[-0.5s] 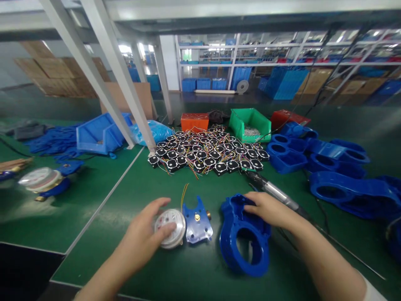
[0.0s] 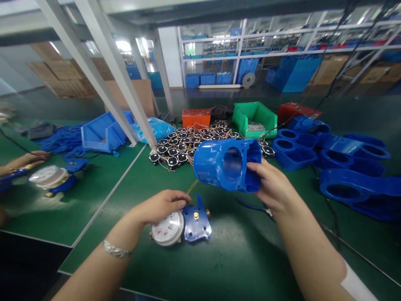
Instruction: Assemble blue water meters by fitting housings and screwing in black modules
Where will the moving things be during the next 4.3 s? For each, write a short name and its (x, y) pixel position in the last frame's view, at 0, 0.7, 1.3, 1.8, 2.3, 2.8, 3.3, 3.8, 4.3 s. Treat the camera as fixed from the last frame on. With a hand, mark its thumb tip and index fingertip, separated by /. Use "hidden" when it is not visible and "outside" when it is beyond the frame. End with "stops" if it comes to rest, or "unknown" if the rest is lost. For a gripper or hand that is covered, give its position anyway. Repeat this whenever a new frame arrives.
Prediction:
blue plastic meter housing: (227, 166) (222, 186) (217, 195) (213, 196) (215, 211) (217, 229) (215, 235) (214, 236) (220, 245)
water meter body with white dial: (177, 227) (203, 237) (203, 237) (203, 237) (203, 237) (203, 237) (197, 234) (196, 233) (221, 257)
left hand: (187, 203)/(191, 202) (212, 200)/(207, 199) (206, 198)/(206, 209) (204, 199)/(206, 196) (189, 194)/(195, 188) (195, 217)/(199, 197) (192, 228)/(198, 208) (190, 224)/(195, 208) (211, 240)/(193, 204)
right hand: (243, 164)/(239, 153) (243, 169)/(233, 159) (232, 177)/(224, 168) (226, 181)/(219, 174) (230, 193)/(222, 187) (216, 202)/(225, 203) (231, 197)/(233, 209) (247, 214)/(246, 207) (253, 223)/(252, 209)

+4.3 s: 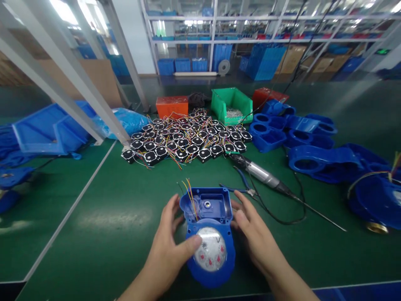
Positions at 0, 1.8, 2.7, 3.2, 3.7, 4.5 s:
black module with wires: (204, 154) (204, 154) (204, 154) (206, 159) (217, 170) (210, 162)
right hand: (238, 207)/(236, 192) (223, 215)/(221, 194) (217, 170)/(218, 161) (204, 166)/(204, 160) (217, 174)/(223, 168) (213, 168)/(215, 158)

